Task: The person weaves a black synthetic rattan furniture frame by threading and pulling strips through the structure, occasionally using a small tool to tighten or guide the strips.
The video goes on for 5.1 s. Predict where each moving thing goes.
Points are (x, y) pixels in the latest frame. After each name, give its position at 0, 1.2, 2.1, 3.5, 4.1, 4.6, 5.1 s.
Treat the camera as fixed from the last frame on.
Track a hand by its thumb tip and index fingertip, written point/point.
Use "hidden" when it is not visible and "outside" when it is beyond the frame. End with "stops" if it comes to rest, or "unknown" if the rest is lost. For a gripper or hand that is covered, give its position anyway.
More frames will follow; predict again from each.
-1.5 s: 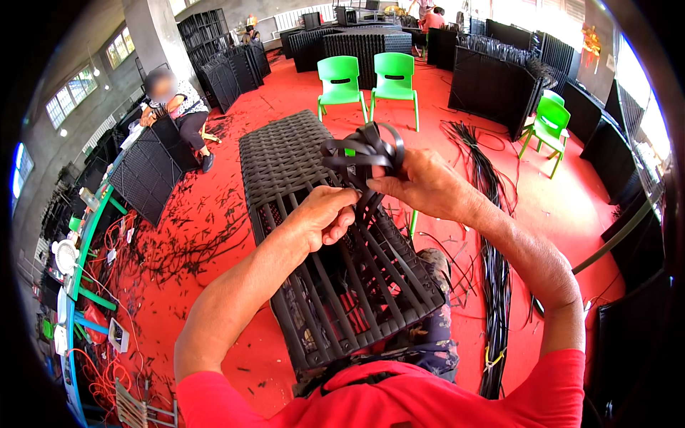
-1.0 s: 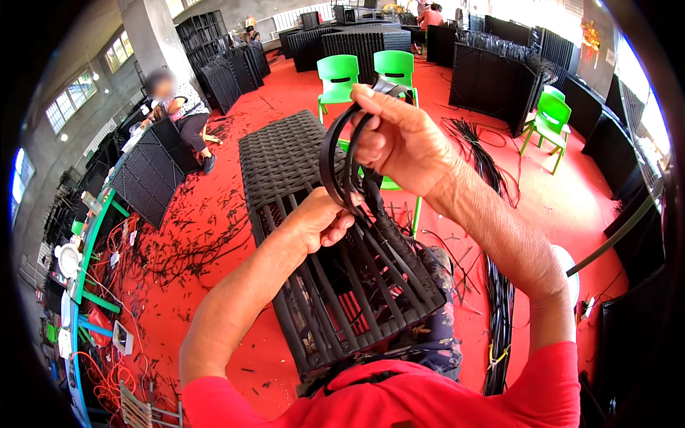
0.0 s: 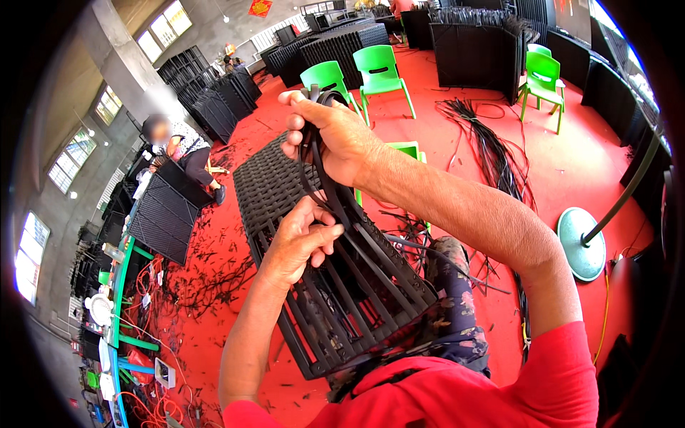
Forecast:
bundle of black rattan strips: (319, 155) (320, 174) (274, 196) (310, 156) (294, 177) (291, 225) (293, 240)
left hand: (340, 221)/(333, 198) (339, 240)/(340, 229) (317, 240)/(334, 235) (349, 211)/(342, 194) (357, 252)/(356, 240) (359, 251)/(354, 234) (355, 258)/(358, 244)
right hand: (291, 94)/(281, 100) (368, 182)/(337, 183) (345, 228)/(330, 220) (336, 237)/(333, 234) (354, 224)/(343, 231) (363, 230)/(347, 224) (367, 236)/(355, 231)

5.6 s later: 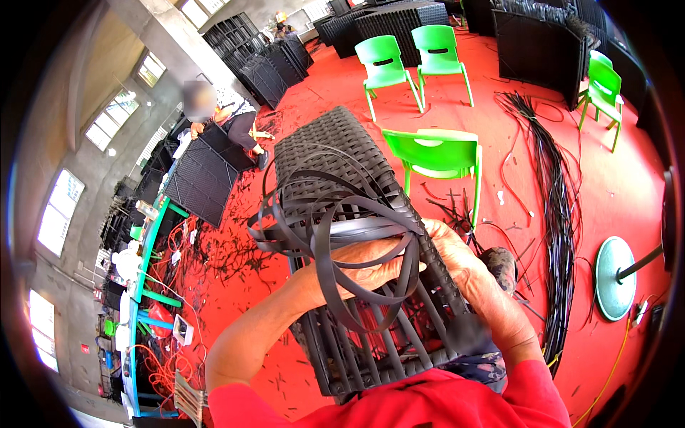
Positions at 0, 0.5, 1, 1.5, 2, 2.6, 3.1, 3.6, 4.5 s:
black partly woven rattan furniture frame: (364, 257) (357, 256) (360, 250) (358, 249) (349, 244) (356, 248) (360, 256) (355, 256) (346, 262)
bundle of black rattan strips: (337, 233) (331, 232) (334, 264) (332, 271) (390, 252) (480, 234) (517, 232) (543, 233) (567, 228)
left hand: (411, 274)/(413, 244) (402, 278)/(403, 245) (395, 287)/(404, 260) (400, 290)/(408, 261) (392, 303)/(391, 275) (378, 299)/(378, 271) (380, 293)/(380, 266) (377, 290)/(378, 267) (369, 286)/(371, 266)
right hand: (412, 232)/(402, 228) (408, 232)/(399, 228) (412, 250)/(402, 238) (408, 256)/(403, 241) (477, 231)/(477, 222) (578, 188)/(573, 195) (636, 191)/(628, 174) unknown

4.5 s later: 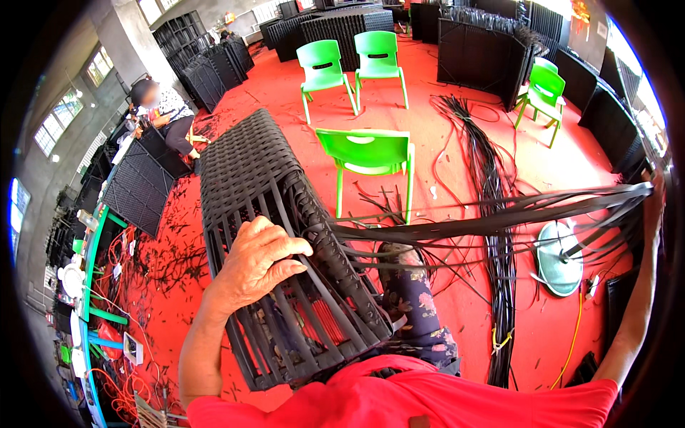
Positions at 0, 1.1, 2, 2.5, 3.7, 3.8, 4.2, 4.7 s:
black partly woven rattan furniture frame: (284, 248) (279, 228) (286, 220) (294, 226) (287, 216) (290, 215) (288, 218) (292, 225)
left hand: (308, 271)/(308, 251) (324, 282)/(317, 257) (319, 254)/(320, 226) (317, 247)/(326, 222) (302, 197)/(297, 182) (304, 198)/(300, 178) (308, 198)/(301, 184) (302, 188)/(295, 181)
right hand: (647, 189)/(650, 169) (334, 253)/(326, 242) (343, 245)/(346, 237) (348, 253)/(351, 245) (319, 198)/(309, 194) (317, 198)/(310, 193) (313, 196)/(307, 190) (330, 221)/(324, 214)

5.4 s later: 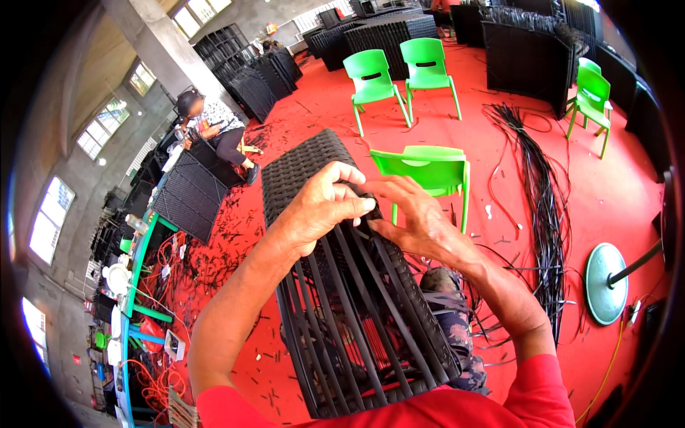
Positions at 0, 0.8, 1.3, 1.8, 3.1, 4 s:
black partly woven rattan furniture frame: (348, 273) (353, 293) (350, 290) (352, 311) (358, 271) (356, 278)
single black rattan strip: (362, 198) (347, 164) (435, 112) (434, 132) (418, 167) (356, 276)
left hand: (372, 203)/(363, 180) (302, 101)/(347, 113) (388, 278)/(382, 261) outside (372, 256)/(377, 245) (371, 254)/(379, 244)
right hand: (377, 216)/(373, 193) (357, 239)/(350, 229) (546, 18)/(522, 2) (503, 69)/(458, 70) (557, 160)/(550, 163) (413, 286)/(415, 269)

